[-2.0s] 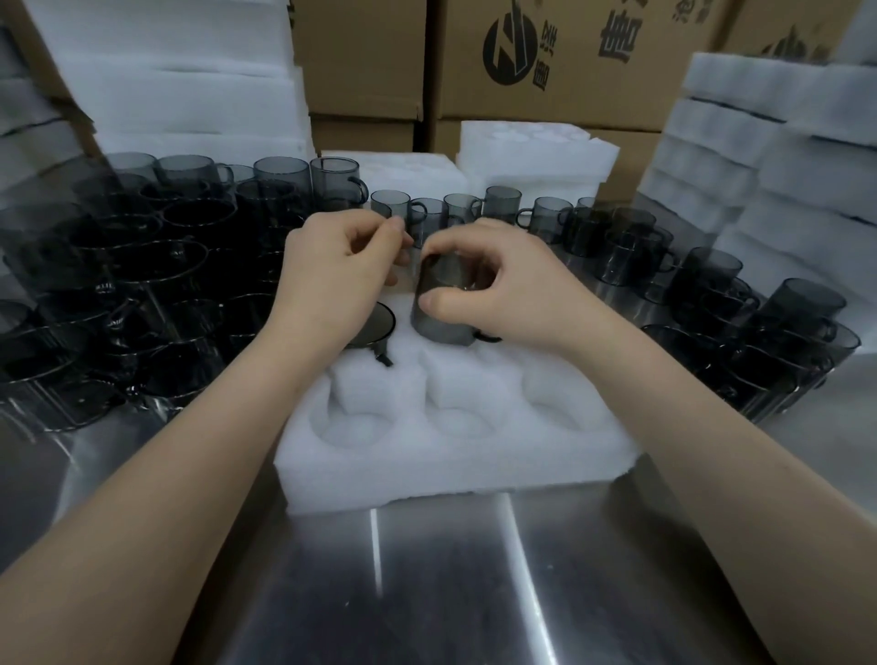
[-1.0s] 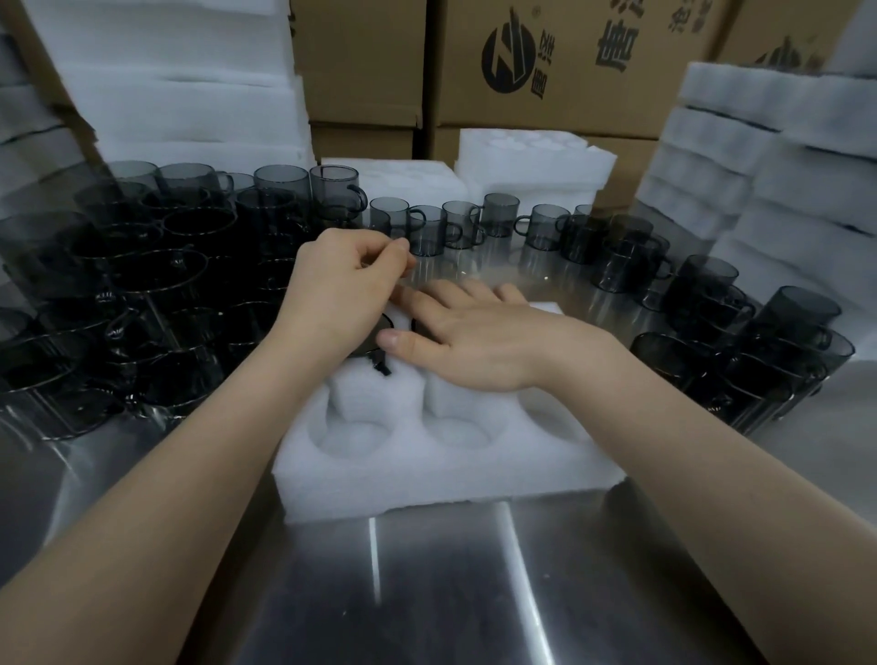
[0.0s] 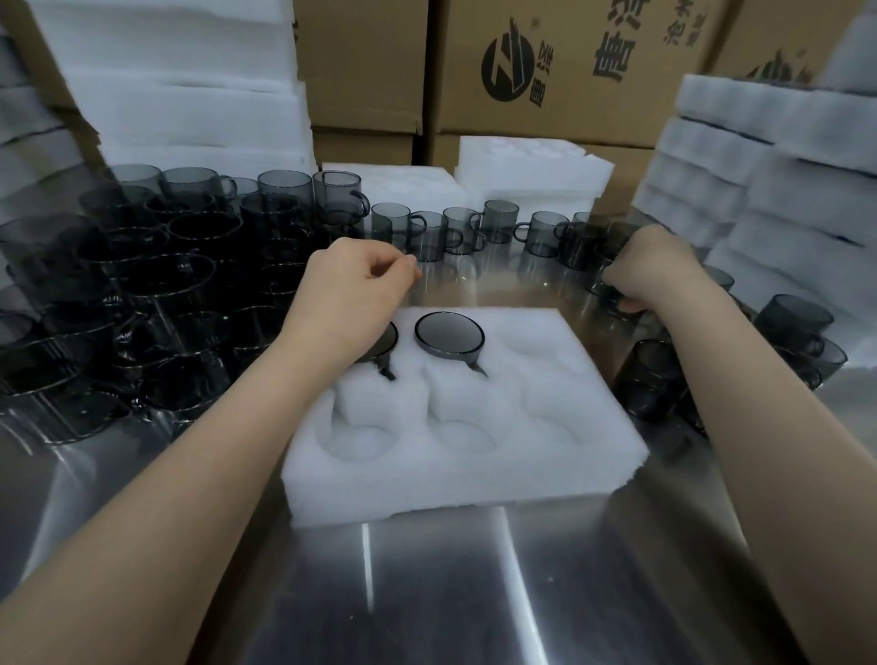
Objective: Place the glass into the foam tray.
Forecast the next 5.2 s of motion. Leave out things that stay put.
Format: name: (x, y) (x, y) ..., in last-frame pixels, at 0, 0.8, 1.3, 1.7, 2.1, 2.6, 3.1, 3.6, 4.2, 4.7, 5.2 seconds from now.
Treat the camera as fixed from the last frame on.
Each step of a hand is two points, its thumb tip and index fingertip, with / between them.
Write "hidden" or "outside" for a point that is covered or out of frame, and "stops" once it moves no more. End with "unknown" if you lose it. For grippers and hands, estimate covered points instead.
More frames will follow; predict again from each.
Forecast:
smoky glass mug: (628, 292) (416, 259) (428, 268) (436, 274) (432, 257) (435, 267) (430, 251) (423, 241) (406, 233) (432, 268) (426, 252)
left hand: (408, 252)/(418, 282) (451, 293)/(422, 225) (461, 312)/(441, 238) (456, 317)/(447, 246) (452, 313)/(429, 229) (463, 323)/(446, 244) (431, 284)/(424, 210) (446, 271)/(420, 184) (394, 228)/(400, 204) (456, 305)/(434, 211) (447, 292)/(406, 220)
right hand: (621, 274)/(622, 283) (437, 262)/(450, 194) (433, 255)/(445, 241) (414, 256)/(454, 246) (462, 233)/(448, 228) (411, 273)/(460, 244) (456, 231)/(433, 249) (474, 228)/(470, 263) (454, 242)/(432, 241) (465, 194)/(492, 266) (452, 237)/(427, 209)

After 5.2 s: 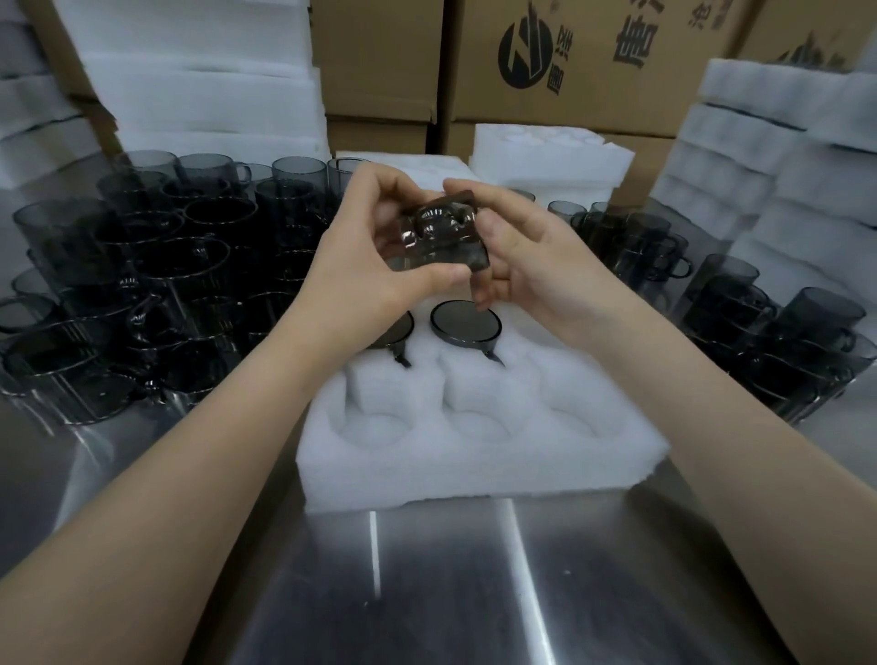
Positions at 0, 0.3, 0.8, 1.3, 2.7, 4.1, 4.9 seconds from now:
smoky glass mug: (444, 237) (454, 256) (445, 227) (464, 245) (487, 255) (476, 248) (482, 235)
left hand: (465, 278)/(423, 204) (464, 299)/(456, 193) (454, 269)/(448, 198) (477, 290)/(468, 196) (488, 303)/(489, 165) (501, 295)/(465, 150) (490, 278)/(453, 146)
right hand: (471, 221)/(444, 194) (462, 219)/(474, 220) (484, 235)/(452, 189) (501, 180)/(473, 217) (486, 188)/(451, 211) (476, 205)/(451, 197) (484, 220)/(485, 180)

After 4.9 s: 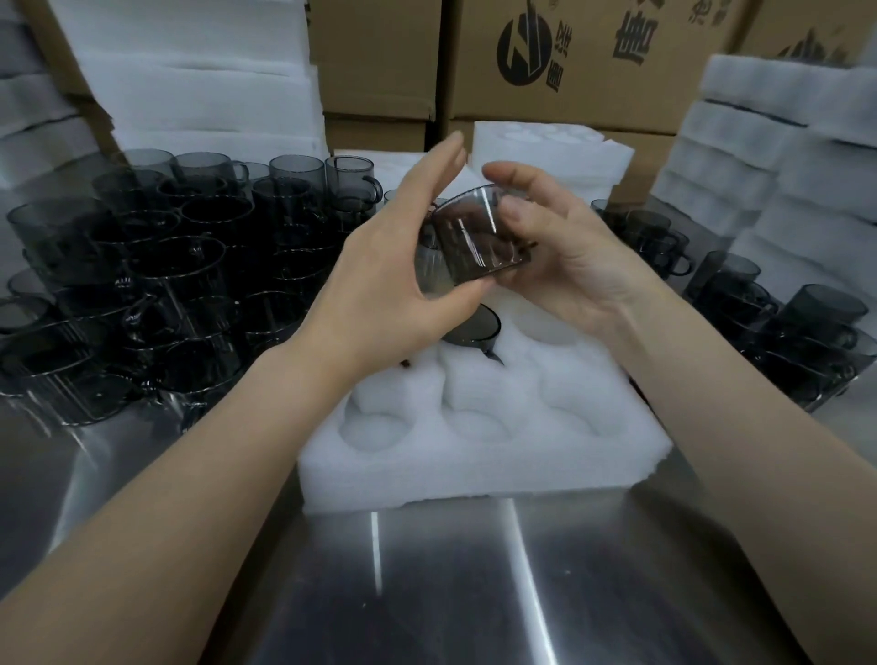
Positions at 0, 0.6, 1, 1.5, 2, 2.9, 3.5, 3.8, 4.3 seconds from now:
smoky glass mug: (480, 233) (542, 299) (544, 303) (548, 322) (543, 323) (532, 324) stops
smoky glass mug: (639, 248) (639, 248) (639, 248) (639, 248) (639, 248) (623, 264) (522, 208) (473, 241) (460, 255)
left hand: (488, 276)/(451, 143) (451, 284)/(446, 300) (448, 283)/(448, 299) (449, 281)/(449, 300) (453, 285)/(451, 305) (451, 284)/(451, 301) (451, 257)/(465, 223) (492, 304)/(463, 209) (490, 304)/(459, 194)
right hand: (482, 218)/(484, 178) (517, 284)/(513, 268) (513, 312)/(502, 286) (497, 311)/(472, 291) (478, 303)/(470, 281) (614, 253)/(622, 253) (527, 192)/(541, 200) (456, 201)/(485, 217) (421, 250)/(468, 224)

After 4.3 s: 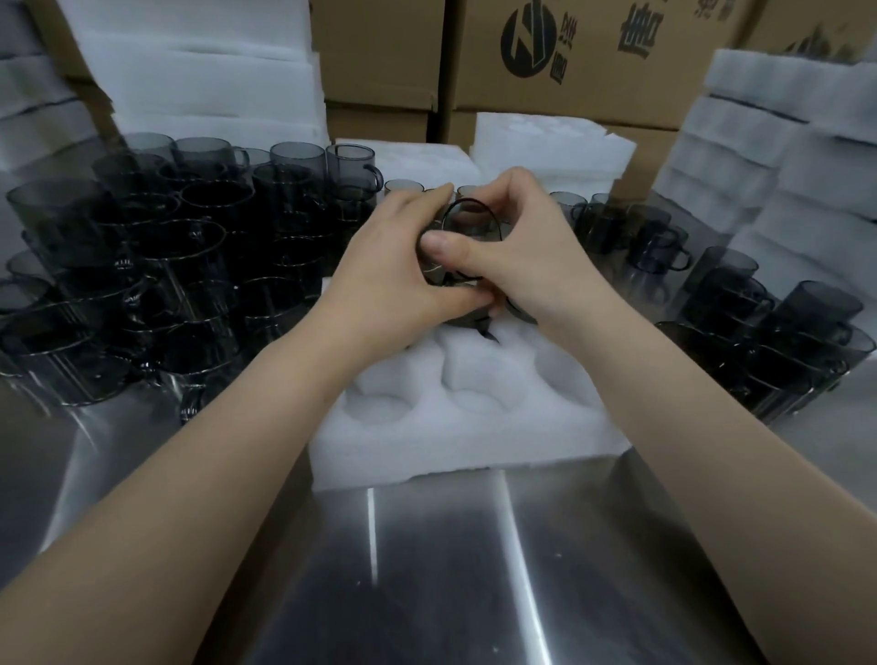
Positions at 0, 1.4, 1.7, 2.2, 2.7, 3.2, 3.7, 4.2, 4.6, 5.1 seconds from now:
smoky glass mug: (459, 241) (452, 210) (466, 204) (470, 243) (452, 205) (472, 236) (441, 194) (425, 193) (421, 195) (436, 212)
left hand: (489, 293)/(460, 182) (486, 244)/(455, 185) (467, 237)/(441, 161) (470, 293)/(467, 185) (453, 251)/(453, 176) (471, 282)/(477, 200) (458, 225)/(433, 192) (451, 238)/(414, 143) (429, 193)/(419, 180) (462, 253)/(434, 164)
right hand: (421, 238)/(468, 212) (495, 165)/(446, 192) (500, 184)/(453, 160) (487, 169)/(489, 208) (494, 211)/(448, 177) (498, 175)/(486, 207) (477, 192)/(456, 185) (475, 186)/(462, 227) (475, 202)/(447, 209) (481, 169)/(507, 270)

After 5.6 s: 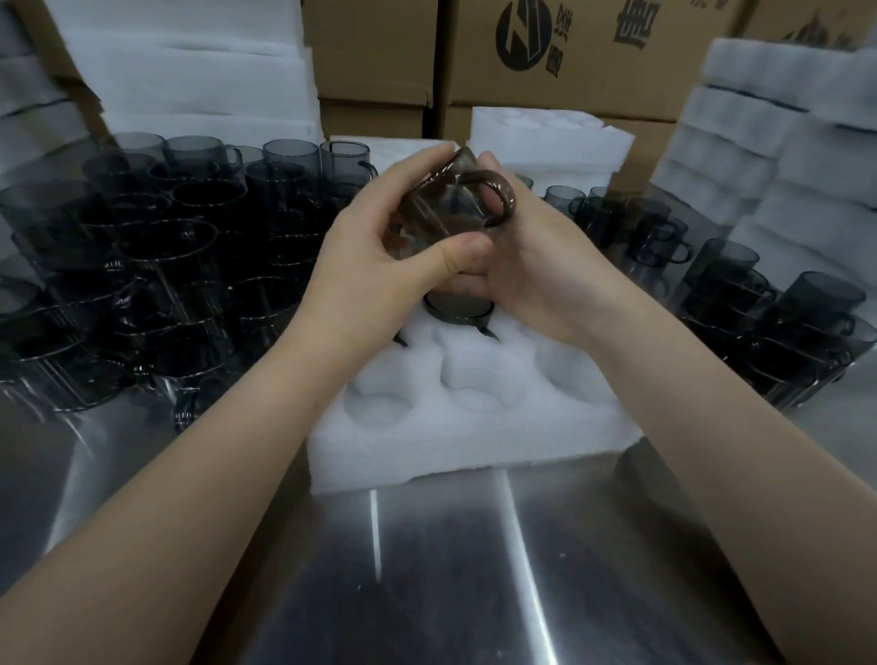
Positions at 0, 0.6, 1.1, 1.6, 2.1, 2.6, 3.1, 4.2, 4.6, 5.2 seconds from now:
smoky glass mug: (445, 206) (444, 227) (460, 210) (472, 205) (473, 214) (472, 216) (461, 218) (385, 352) (381, 368) (362, 390)
left hand: (482, 240)/(453, 151) (491, 259)/(480, 164) (493, 261)/(469, 153) (480, 265)/(462, 171) (478, 273)/(466, 167) (500, 267)/(467, 151) (496, 274)/(459, 174) (349, 179)/(389, 212) (356, 184)/(394, 223) (362, 194)/(395, 233)
right hand: (466, 162)/(425, 180) (454, 188)/(435, 188) (502, 152)/(445, 139) (504, 151)/(425, 194) (496, 155)/(436, 194) (488, 162)/(438, 193) (498, 164)/(443, 188) (390, 330)/(358, 291) (359, 390)/(342, 332) (314, 464)/(323, 356)

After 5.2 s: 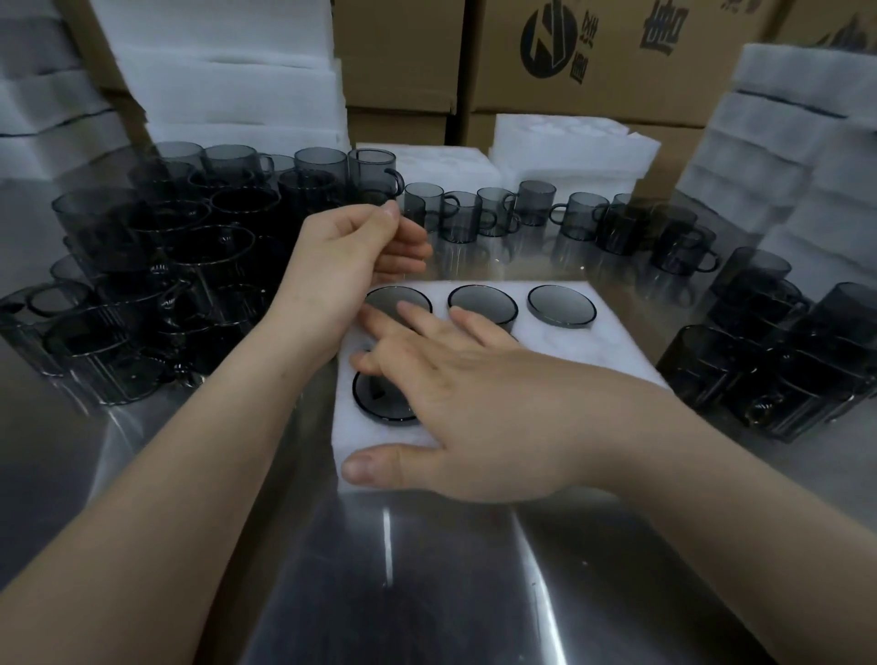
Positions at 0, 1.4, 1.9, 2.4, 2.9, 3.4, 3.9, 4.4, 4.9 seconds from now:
smoky glass mug: (695, 365) (587, 191) (447, 233) (465, 252) (454, 229) (473, 255) (446, 213) (454, 231) (474, 246)
left hand: (391, 202)/(422, 240) (475, 256)/(471, 214) (479, 282)/(458, 195) (483, 294)/(487, 196) (464, 275)/(463, 204) (485, 303)/(490, 215) (475, 265)/(440, 186) (474, 278)/(455, 193) (481, 297)/(479, 201)
right hand: (343, 462)/(351, 358) (627, 182)/(595, 175) (448, 239)/(437, 211) (456, 197)/(491, 226) (477, 252)/(452, 214) (452, 209)/(496, 231) (496, 196)/(462, 200) (470, 229)/(453, 198) (490, 191)/(498, 226)

